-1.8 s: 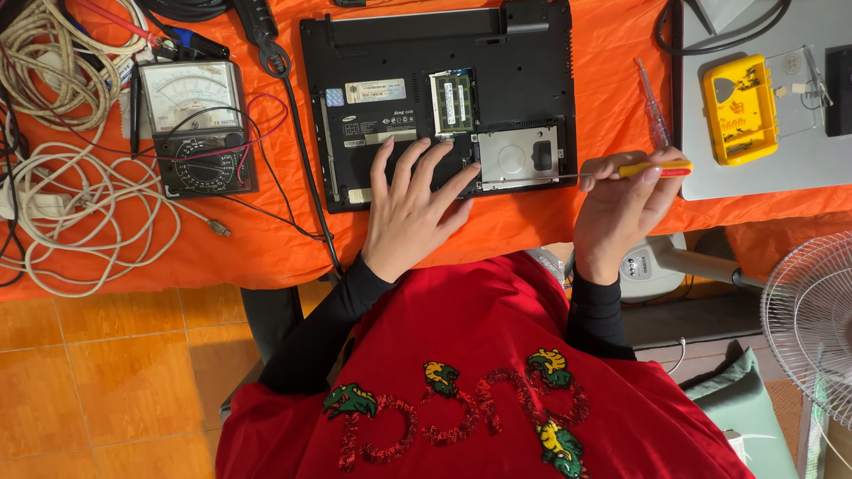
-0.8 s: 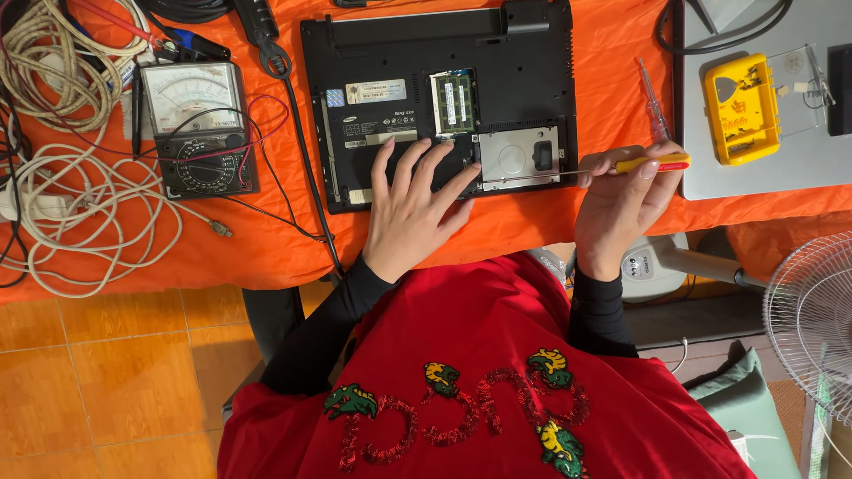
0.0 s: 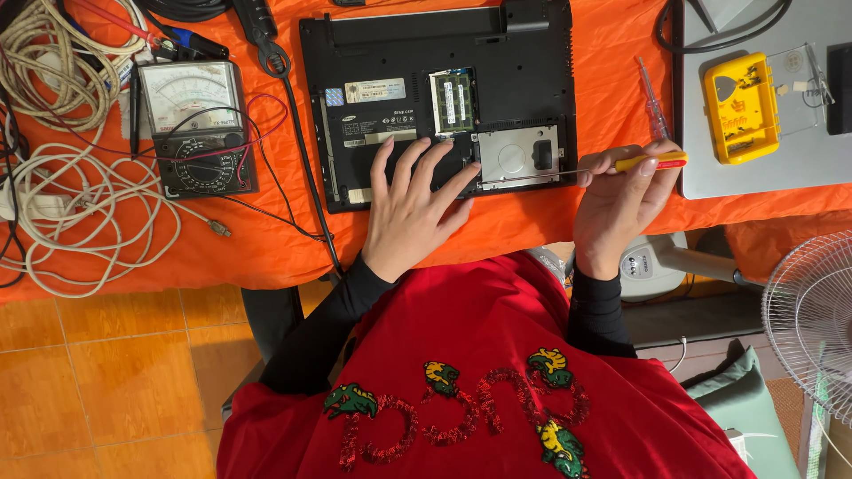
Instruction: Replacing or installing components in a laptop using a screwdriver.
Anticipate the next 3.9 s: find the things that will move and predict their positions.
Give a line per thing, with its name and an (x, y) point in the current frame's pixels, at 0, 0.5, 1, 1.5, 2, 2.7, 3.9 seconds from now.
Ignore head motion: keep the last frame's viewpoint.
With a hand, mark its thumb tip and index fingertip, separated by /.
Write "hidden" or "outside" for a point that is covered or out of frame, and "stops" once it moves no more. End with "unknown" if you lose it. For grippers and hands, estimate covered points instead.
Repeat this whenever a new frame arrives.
yellow and red handled screwdriver: (622, 165) (623, 168) (622, 168) (620, 170) (614, 186) (646, 183) (652, 172)
right hand: (655, 160)/(644, 153) (656, 165)/(645, 158) (653, 164)/(644, 158) (651, 168)/(642, 161) (637, 191)/(635, 184) (675, 190)/(668, 182) (685, 174)/(674, 167)

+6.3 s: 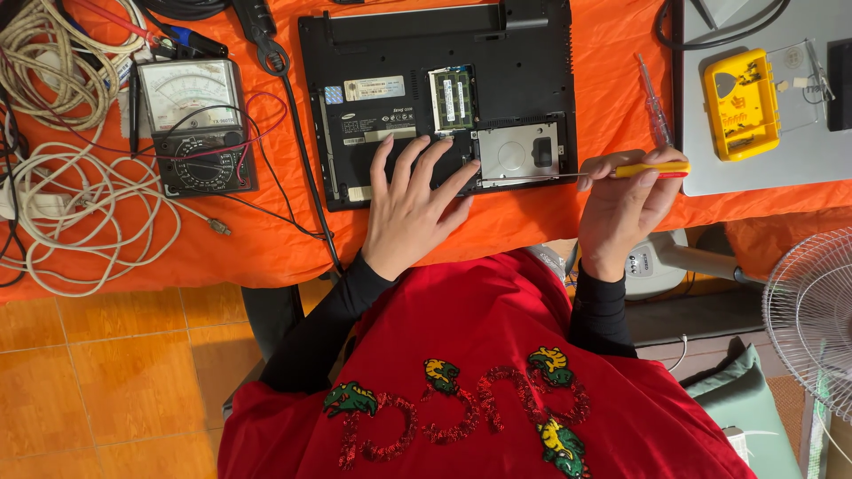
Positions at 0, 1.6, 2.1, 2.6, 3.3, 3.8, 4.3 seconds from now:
yellow and red handled screwdriver: (623, 172) (616, 194) (614, 193) (612, 192) (613, 179) (614, 162) (616, 157)
right hand: (654, 171)/(644, 165) (641, 206)/(641, 191) (641, 205)/(637, 191) (637, 201)/(635, 189) (637, 182)/(635, 178) (644, 161)/(634, 156) (647, 153)/(633, 150)

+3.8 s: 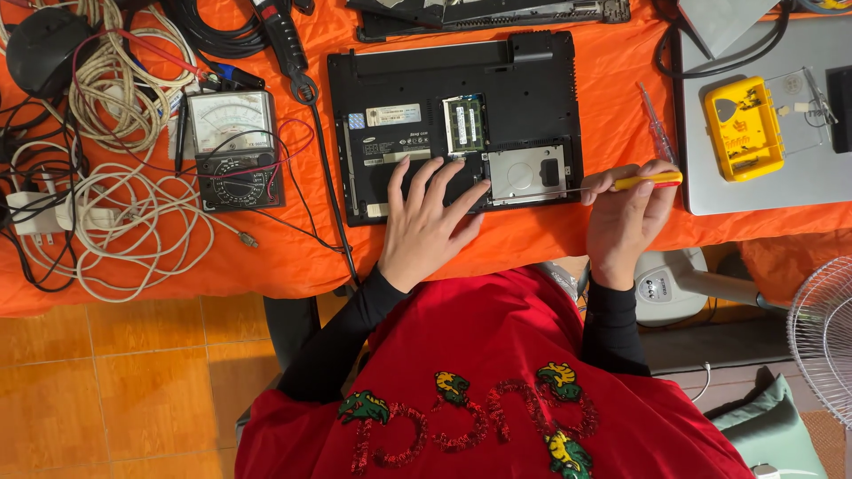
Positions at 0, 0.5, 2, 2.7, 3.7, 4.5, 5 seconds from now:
yellow and red handled screwdriver: (620, 184) (623, 179) (612, 167) (611, 167) (646, 193) (585, 261) (553, 290)
right hand: (650, 182)/(640, 179) (653, 175)/(639, 173) (640, 160)/(627, 153) (638, 159)/(626, 153) (674, 195)/(672, 188) (576, 284)/(579, 279) (534, 319)/(544, 305)

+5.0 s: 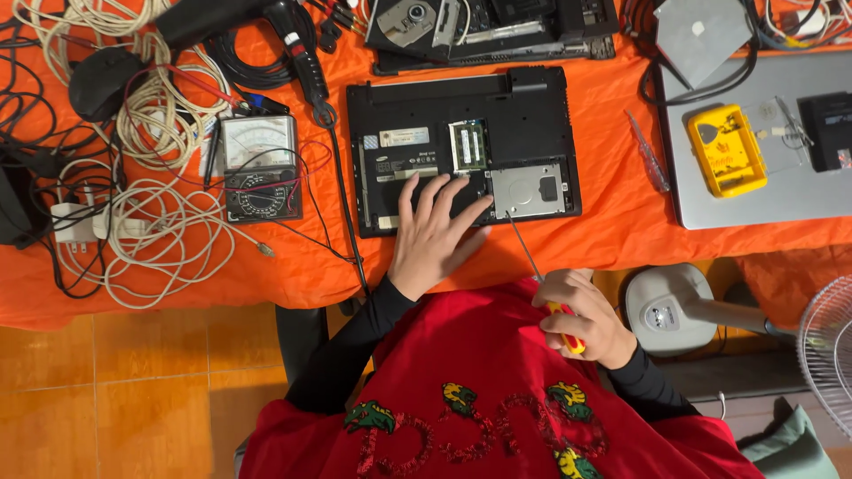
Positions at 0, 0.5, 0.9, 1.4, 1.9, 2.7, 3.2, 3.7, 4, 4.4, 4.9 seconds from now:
yellow and red handled screwdriver: (554, 307) (538, 319) (529, 323) (530, 317) (572, 300) (609, 259) (600, 254) (594, 256) (592, 257) (590, 260) (587, 250)
right hand: (537, 336)/(546, 322) (519, 345)/(528, 328) (510, 354)/(515, 333) (513, 348)/(520, 330) (559, 319)/(566, 315) (636, 280)/(630, 262) (624, 275)/(621, 257) (614, 278)/(612, 258) (612, 279)/(609, 262) (609, 281)/(606, 263) (601, 267)/(604, 252)

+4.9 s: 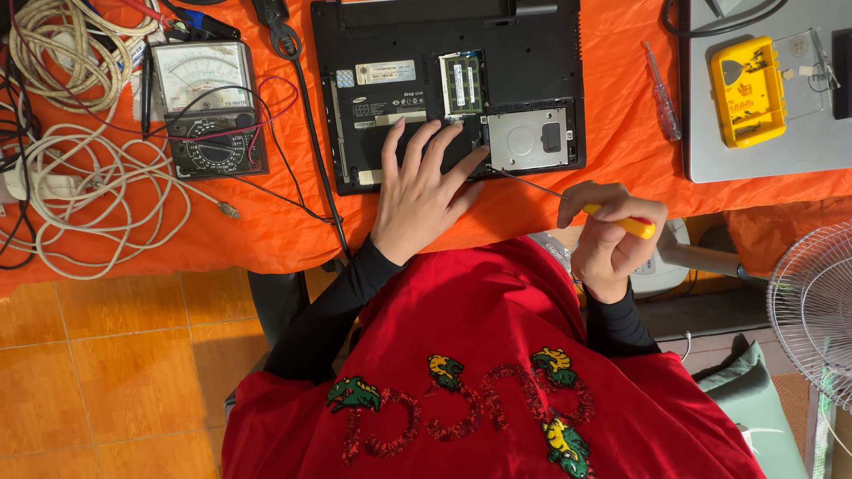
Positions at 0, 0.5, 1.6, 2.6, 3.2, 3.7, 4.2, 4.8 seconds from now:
yellow and red handled screwdriver: (592, 209) (585, 176) stops
right hand: (609, 229)/(610, 210) (576, 179)/(583, 164) (599, 181)/(598, 171) (608, 183)/(607, 170) (610, 181)/(608, 172) (610, 182)/(608, 173) (607, 183)/(607, 168) (608, 181)/(607, 165)

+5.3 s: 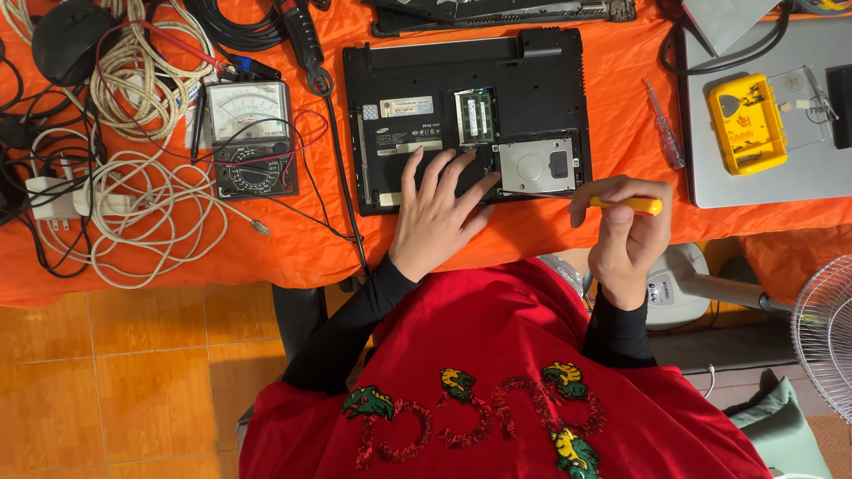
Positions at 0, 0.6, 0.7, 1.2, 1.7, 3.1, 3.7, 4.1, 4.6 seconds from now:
left hand: (490, 209)/(491, 175) (490, 209)/(490, 175) (489, 210)/(490, 175) (489, 208)/(490, 175) (488, 207)/(491, 174) (487, 207)/(490, 174) (487, 207)/(488, 167) (486, 204)/(464, 146) (485, 204)/(463, 147)

